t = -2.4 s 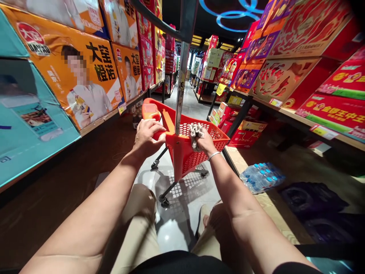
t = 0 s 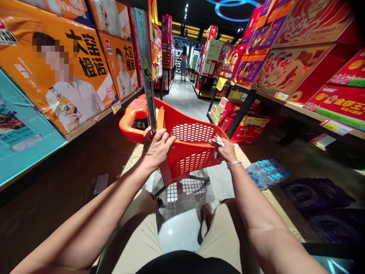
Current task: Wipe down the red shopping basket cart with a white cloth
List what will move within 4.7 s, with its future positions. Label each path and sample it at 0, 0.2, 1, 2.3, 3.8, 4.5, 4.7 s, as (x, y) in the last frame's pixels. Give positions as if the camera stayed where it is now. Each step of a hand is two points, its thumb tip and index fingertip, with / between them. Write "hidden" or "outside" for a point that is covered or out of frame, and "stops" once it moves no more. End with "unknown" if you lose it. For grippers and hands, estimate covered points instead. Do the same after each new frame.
white cloth: (218, 143) (213, 142) (189, 141) (190, 143) (183, 147) (194, 158) (192, 164)
left hand: (170, 144)/(175, 137) (172, 148)/(181, 139) (177, 149)/(178, 138) (159, 137)/(155, 130) (159, 135)/(154, 133) stops
right hand: (215, 145)/(213, 140) (211, 146)/(207, 140) (191, 149)/(185, 137) (190, 151)/(188, 142) (181, 155)/(177, 152) (193, 165)/(189, 158) (194, 169)/(189, 164)

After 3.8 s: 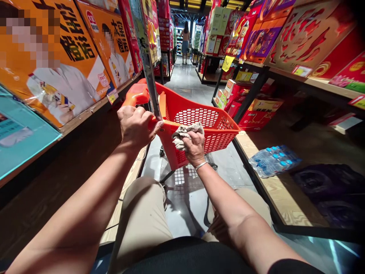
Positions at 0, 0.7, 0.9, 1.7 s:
white cloth: (186, 135) (198, 147) (196, 153) (222, 145)
left hand: (159, 124)/(153, 121) (161, 124)/(152, 121) (161, 123)/(151, 121) (166, 132)/(159, 121)
right hand: (184, 144)/(180, 141) (197, 154)/(192, 147) (198, 157)/(193, 153) (218, 148)/(221, 141)

